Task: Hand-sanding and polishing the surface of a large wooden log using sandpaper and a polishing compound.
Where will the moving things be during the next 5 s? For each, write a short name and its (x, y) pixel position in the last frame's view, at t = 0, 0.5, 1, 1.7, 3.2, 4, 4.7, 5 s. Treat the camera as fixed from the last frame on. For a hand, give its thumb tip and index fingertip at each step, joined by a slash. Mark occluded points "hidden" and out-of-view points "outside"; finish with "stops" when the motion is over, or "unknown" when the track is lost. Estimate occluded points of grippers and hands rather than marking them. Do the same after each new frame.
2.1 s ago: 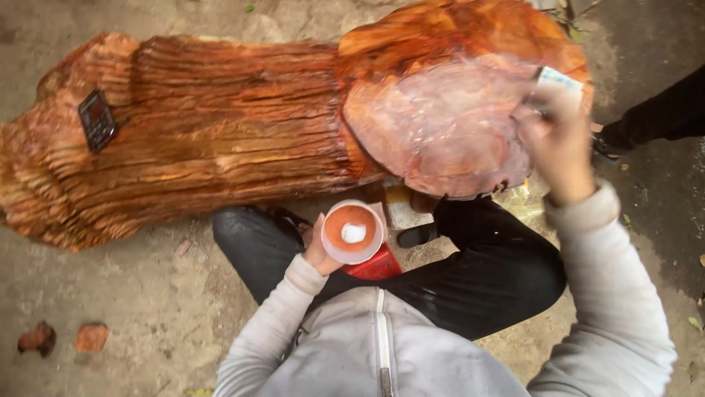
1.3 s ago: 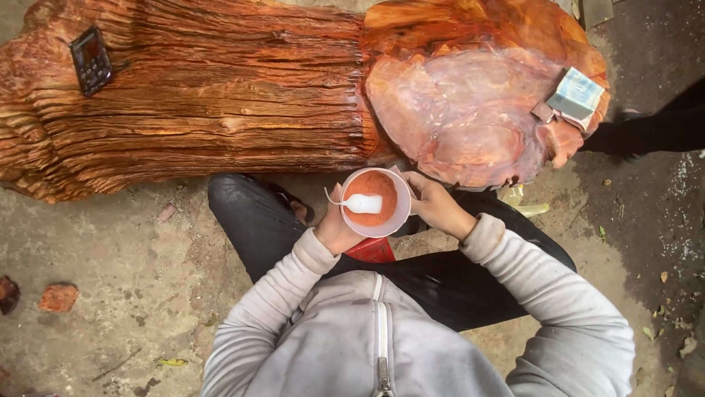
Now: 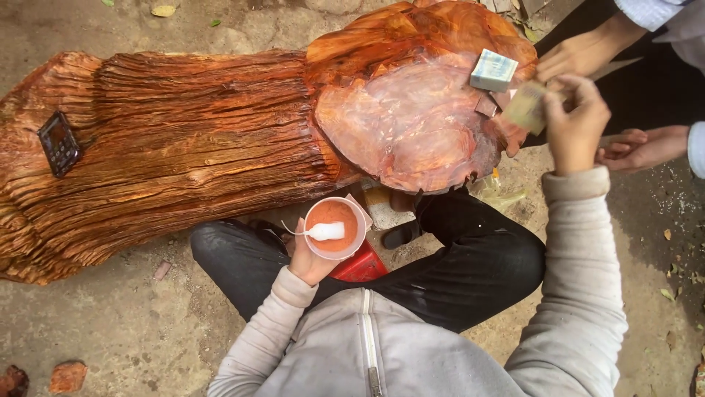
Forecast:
plastic cup of orange powder: (335, 228) (335, 227) (352, 236) (285, 176) (299, 161) (298, 158) (347, 221) (350, 233)
small white glue bottle: (327, 230) (328, 230) (342, 237) (287, 182) (299, 166) (297, 164) (342, 224) (345, 236)
small piece of sandpaper: (362, 212) (362, 213) (370, 209) (423, 146) (418, 154) (391, 170) (364, 187) (357, 201)
yellow-green banknote: (527, 108) (511, 112) (461, 126) stops
left hand: (299, 218)/(343, 206) (301, 210)/(340, 206) (313, 210)/(353, 205) (242, 161)/(291, 156) (261, 148)/(300, 150) (258, 143)/(298, 147) (307, 196)/(346, 197) (311, 210)/(350, 211)
right hand: (544, 96)/(549, 83) (524, 112)/(532, 103) (372, 220)/(366, 210) (437, 159)/(421, 138) (431, 157)/(417, 142) (401, 176)/(387, 162) (368, 196)/(369, 175) (362, 207)/(358, 197)

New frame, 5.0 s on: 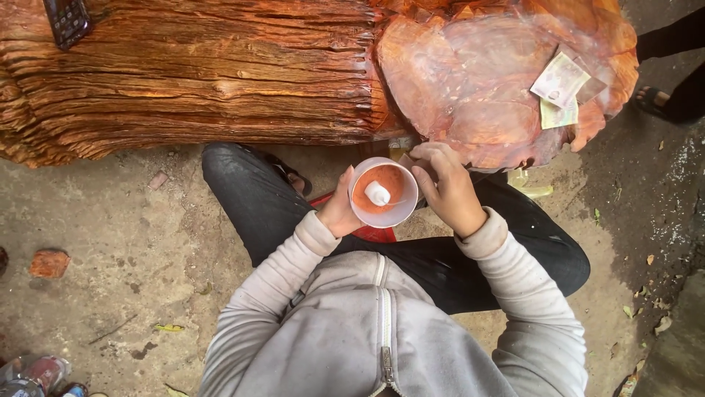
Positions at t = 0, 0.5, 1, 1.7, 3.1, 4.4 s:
small piece of sandpaper: (409, 161) (398, 163) (399, 172) stops
left hand: (350, 158)/(389, 169) (350, 167)/(385, 178) (356, 175)/(387, 190) (354, 179)/(382, 191) (342, 169)/(376, 175) (343, 169)/(378, 175)
right hand: (412, 169)/(411, 157) (402, 183)/(397, 177) (398, 202)/(398, 198) (382, 194)/(385, 194) (455, 119)/(472, 110) (451, 133)/(469, 96)

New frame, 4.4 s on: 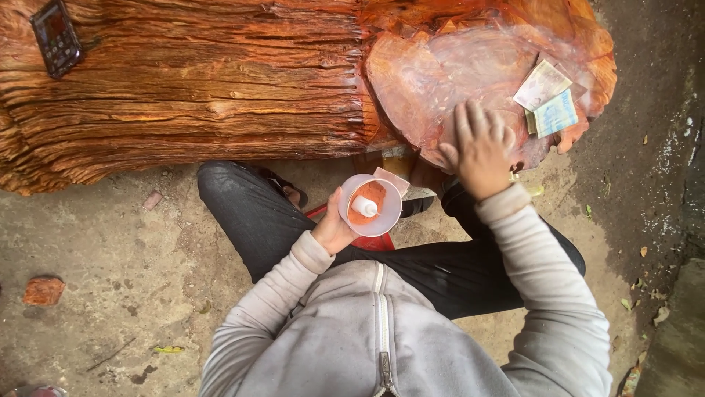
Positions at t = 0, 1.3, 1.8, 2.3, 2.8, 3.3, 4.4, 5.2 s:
plastic cup of orange powder: (370, 205) (369, 205) (367, 205) (369, 205) (368, 204) (366, 204) (360, 219) (326, 69)
small white glue bottle: (365, 206) (369, 208) (429, 216) (467, 192) (466, 190) (460, 195) (360, 220) (326, 78)
small piece of sandpaper: (392, 180) (388, 176) (388, 180) (390, 180) (390, 180) (389, 180) (399, 197) (463, 143)
left hand: (338, 183)/(371, 187) (332, 180)/(368, 181) (333, 184)/(368, 185) (333, 185)/(369, 186) (333, 184)/(370, 186) (332, 184)/(368, 186) (336, 190)/(366, 197) (292, 66)/(330, 59)
right hand: (441, 142)/(456, 106) (372, 225)/(370, 201) (419, 220)/(433, 207) (456, 194)/(474, 187) (455, 193)/(474, 185) (450, 198)/(467, 191) (393, 205)/(400, 197) (450, 144)/(468, 141)

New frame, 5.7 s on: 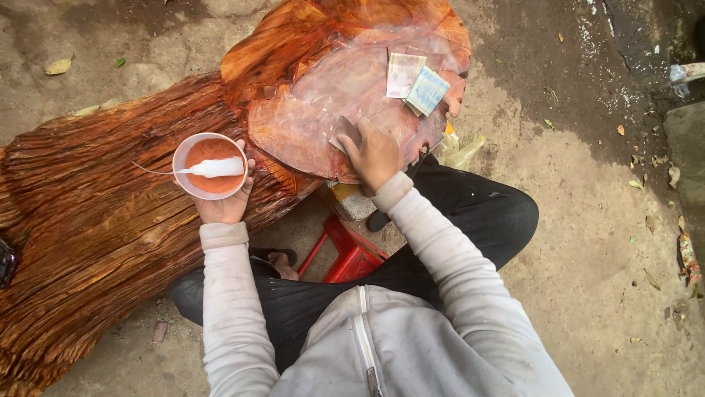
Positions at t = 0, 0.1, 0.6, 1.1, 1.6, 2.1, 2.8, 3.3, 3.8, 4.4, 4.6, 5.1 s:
plastic cup of orange powder: (210, 167) (208, 164) (214, 134) (218, 134) (221, 134) (277, 193) (348, 253) (353, 255) (346, 253) (340, 256) (343, 255) (337, 257)
small white glue bottle: (219, 168) (217, 166) (223, 140) (224, 140) (225, 141) (275, 194) (350, 255) (355, 259) (345, 259) (338, 255) stops
small piece of sandpaper: (344, 137) (351, 156) (353, 162) (357, 157) (350, 184) (350, 199) (370, 212) (382, 221) (378, 219) (367, 239) (369, 237) (364, 239)
left hand: (180, 178)/(219, 148) (179, 177)/(218, 146) (188, 157)/(218, 125) (188, 159)/(217, 128) (189, 159)/(223, 127) (226, 186)/(263, 165) (317, 248)/(347, 236) (326, 250)/(353, 241) (315, 247)/(343, 238) (302, 250)/(337, 234) (304, 248)/(337, 234) (298, 248)/(334, 231)
right hand: (338, 141)/(357, 139) (344, 153)/(364, 154) (345, 159)/(365, 160) (353, 153)/(368, 149) (358, 179)/(339, 171) (353, 201)/(350, 187) (361, 241)/(357, 245) (362, 246)/(363, 247) (351, 248)/(356, 249) (346, 154)/(361, 152) (347, 147)/(353, 140) (346, 204)/(334, 186)

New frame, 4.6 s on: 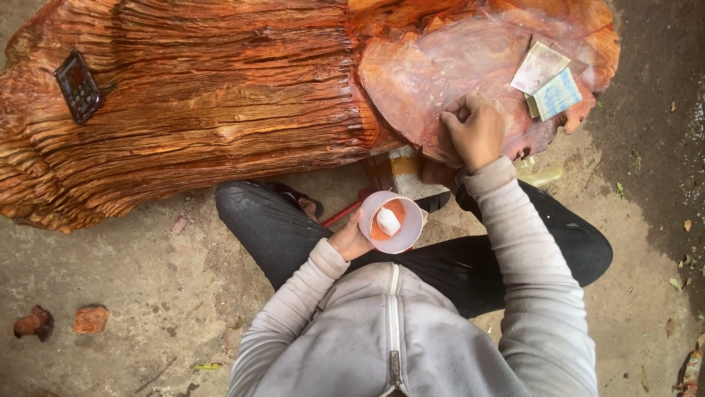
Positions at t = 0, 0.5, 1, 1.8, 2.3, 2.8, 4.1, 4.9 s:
plastic cup of orange powder: (391, 223) (385, 222) (374, 207) (376, 206) (375, 207) (373, 207) (372, 207) (380, 208)
small white glue bottle: (388, 222) (383, 221) (372, 207) (457, 192) (456, 187) (454, 192) (371, 208) (380, 209)
small piece of sandpaper: (424, 216) (418, 216) hidden hidden hidden hidden (404, 205) (413, 207)
blue banknote: (556, 95) (556, 95) (556, 95) (556, 95) (556, 95) (556, 95) (537, 109) (565, 74)
left hand: (359, 201)/(392, 201) (354, 198)/(390, 197) (340, 194)/(375, 187) (344, 196)/(374, 189) (344, 195)/(374, 188) (342, 194)/(374, 188) (344, 189)/(373, 186) (354, 194)/(383, 190)
right hand: (440, 121)/(450, 116) (419, 174)/(415, 152) (402, 211)/(400, 201) (449, 195)/(465, 184) (448, 191)/(462, 180) (447, 195)/(460, 185) (539, 112)/(549, 108) (562, 69)/(571, 51)

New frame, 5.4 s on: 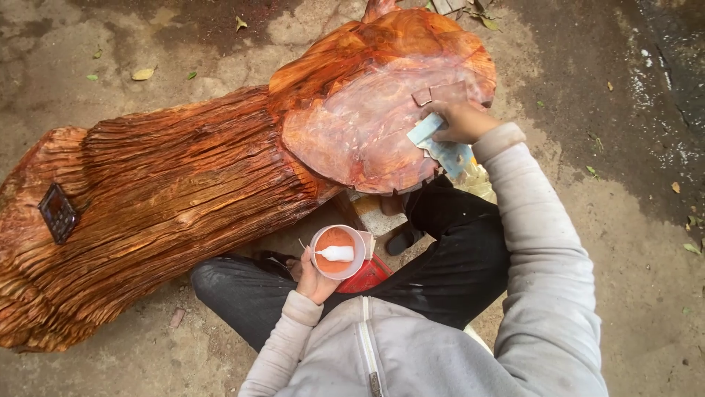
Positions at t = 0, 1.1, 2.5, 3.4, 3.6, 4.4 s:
blue banknote: (441, 143) (438, 143) (440, 150) (526, 250) (517, 277) hidden
right hand: (435, 142)/(427, 120) (434, 141)/(433, 109) (441, 151)/(441, 123) (515, 262)/(518, 258) (511, 297)/(507, 285) outside/(412, 395)

